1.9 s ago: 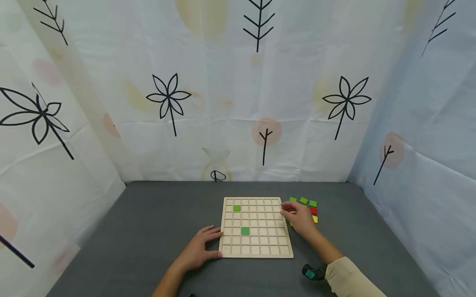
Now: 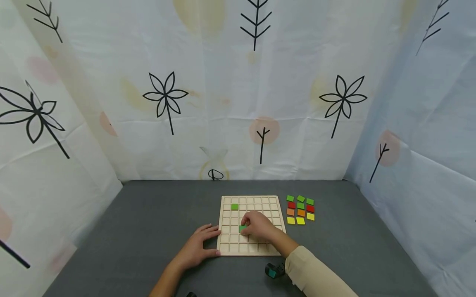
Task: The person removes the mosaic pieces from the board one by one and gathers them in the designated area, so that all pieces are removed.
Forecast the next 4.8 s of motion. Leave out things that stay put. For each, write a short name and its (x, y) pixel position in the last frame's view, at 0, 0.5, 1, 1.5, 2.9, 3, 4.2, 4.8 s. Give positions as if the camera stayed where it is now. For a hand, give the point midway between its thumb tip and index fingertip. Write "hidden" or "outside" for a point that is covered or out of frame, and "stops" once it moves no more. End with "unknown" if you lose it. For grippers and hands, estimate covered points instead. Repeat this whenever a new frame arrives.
dark green square tile: (242, 229) (242, 229) (243, 228) (244, 228) (297, 223) (302, 225) (311, 224) (311, 225)
right hand: (240, 231) (240, 232) (240, 230) (242, 230) (295, 225) (300, 226) (310, 226) (310, 226)

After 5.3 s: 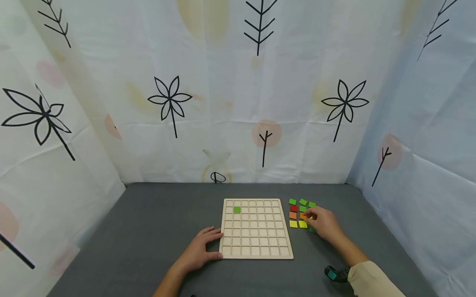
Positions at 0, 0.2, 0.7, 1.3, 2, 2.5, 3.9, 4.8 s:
right hand: (304, 220) (298, 216) (281, 209) (261, 211) (244, 211) (238, 210) stops

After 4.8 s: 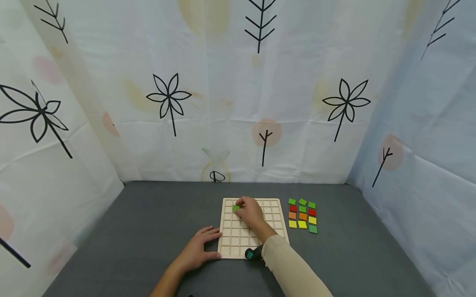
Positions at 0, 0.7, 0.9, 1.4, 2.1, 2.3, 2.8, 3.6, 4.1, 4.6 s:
light green square tile: (236, 208) (238, 208) (242, 208) (251, 206) (275, 201) (281, 200) (298, 200) (322, 206) (322, 208) hidden
right hand: (233, 209) (235, 208) (239, 208) (249, 206) (274, 200) (280, 200) (298, 200) (323, 206) (323, 208) unknown

